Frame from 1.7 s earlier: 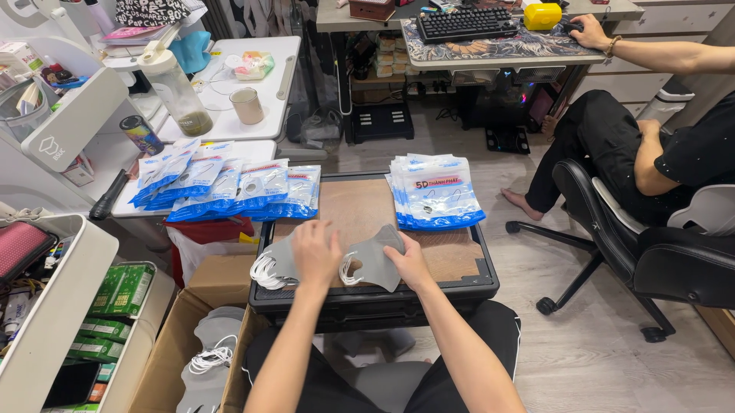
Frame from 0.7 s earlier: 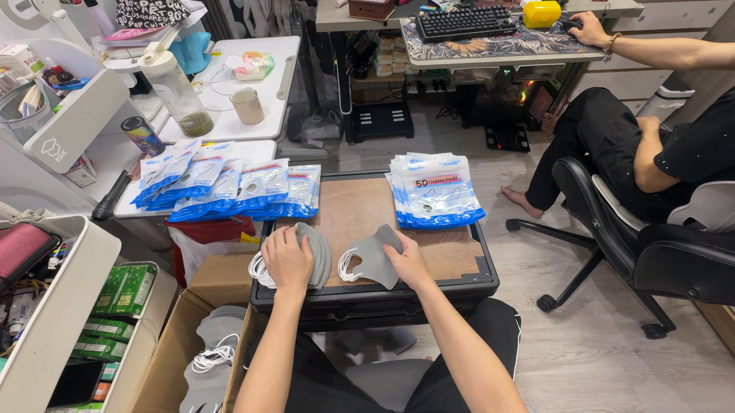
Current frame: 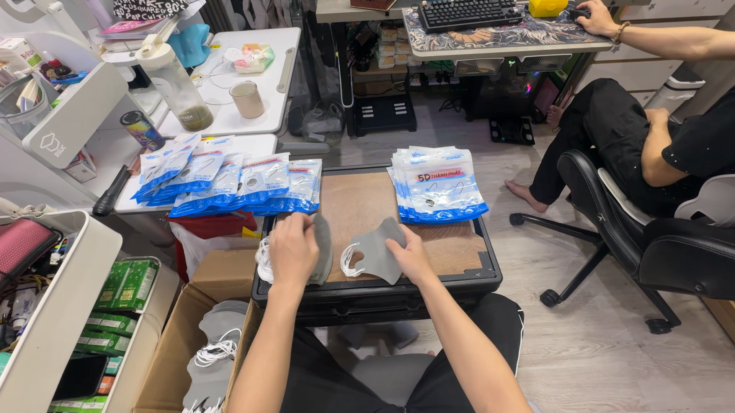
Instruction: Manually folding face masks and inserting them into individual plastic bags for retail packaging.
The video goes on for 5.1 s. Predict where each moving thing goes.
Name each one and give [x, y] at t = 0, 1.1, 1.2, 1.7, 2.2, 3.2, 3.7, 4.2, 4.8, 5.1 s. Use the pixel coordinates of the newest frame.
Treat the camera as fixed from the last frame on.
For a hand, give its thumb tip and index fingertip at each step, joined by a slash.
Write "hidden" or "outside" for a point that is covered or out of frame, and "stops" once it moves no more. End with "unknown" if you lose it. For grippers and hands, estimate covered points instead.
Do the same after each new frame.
bunch of grey face masks: [377, 252] [391, 252] [392, 252] [382, 250] [382, 251] [395, 257] [394, 254] [392, 253] [384, 251] [383, 250]
grey face mask: [319, 243] [385, 250] [388, 251] hidden hidden hidden hidden hidden hidden hidden
grey face mask: hidden [301, 250] [301, 250] [301, 250] [315, 248] [376, 248] [390, 253] hidden hidden hidden
left hand: [312, 230]/[309, 227] [387, 230]/[384, 224] [384, 230]/[383, 225] [305, 231]/[300, 220] [305, 234]/[297, 226] [375, 231]/[374, 219] [388, 234]/[387, 224] [390, 236]/[381, 223] [305, 230]/[304, 223] [307, 233]/[298, 225]
right hand: [388, 241]/[383, 228] [390, 239]/[387, 231] [390, 240]/[387, 230] [393, 240]/[386, 231] [392, 241]/[386, 231] [393, 242]/[382, 227] [400, 230]/[388, 227] [389, 240]/[387, 232] stops

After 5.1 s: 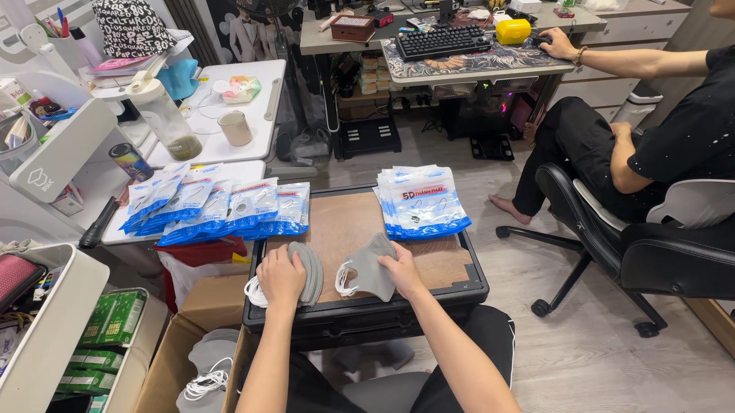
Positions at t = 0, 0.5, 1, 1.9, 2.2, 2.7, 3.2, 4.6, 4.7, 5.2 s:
grey face mask: [301, 266] [301, 264] [305, 266] [375, 263] hidden hidden hidden hidden hidden hidden
grey face mask: hidden hidden hidden [289, 272] [289, 272] [289, 272] [289, 272] [289, 272] [298, 269] [303, 265]
left hand: [296, 254]/[287, 247] [294, 255]/[285, 251] [300, 249]/[293, 247] [375, 251]/[372, 239] [375, 251]/[371, 239] [376, 252]/[368, 244] [319, 244]/[315, 239] [298, 258]/[283, 254] [296, 258]/[283, 254] [294, 252]/[289, 250]
right hand: [379, 258]/[374, 250] [380, 258]/[375, 249] [379, 258]/[375, 249] [387, 245]/[378, 252] [379, 250]/[374, 247] stops

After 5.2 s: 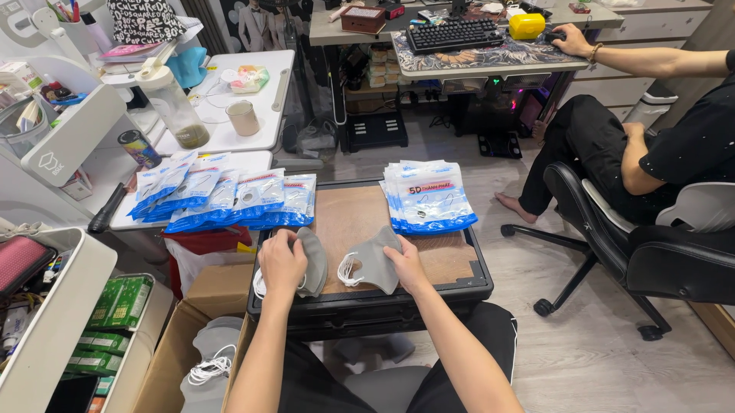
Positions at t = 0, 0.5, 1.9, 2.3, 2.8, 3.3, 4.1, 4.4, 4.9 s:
grey face mask: [310, 257] [304, 248] [382, 259] hidden hidden hidden hidden hidden hidden
grey face mask: hidden hidden [300, 264] [300, 264] [300, 264] [300, 264] [310, 262] [307, 264] [315, 257]
left hand: [299, 244]/[294, 242] [307, 235]/[306, 231] [360, 259]/[371, 240] [345, 254]/[328, 242] [310, 248]/[287, 250] [299, 252]/[299, 232] [302, 248]/[289, 246] [292, 248]/[287, 245] [310, 245]/[313, 228]

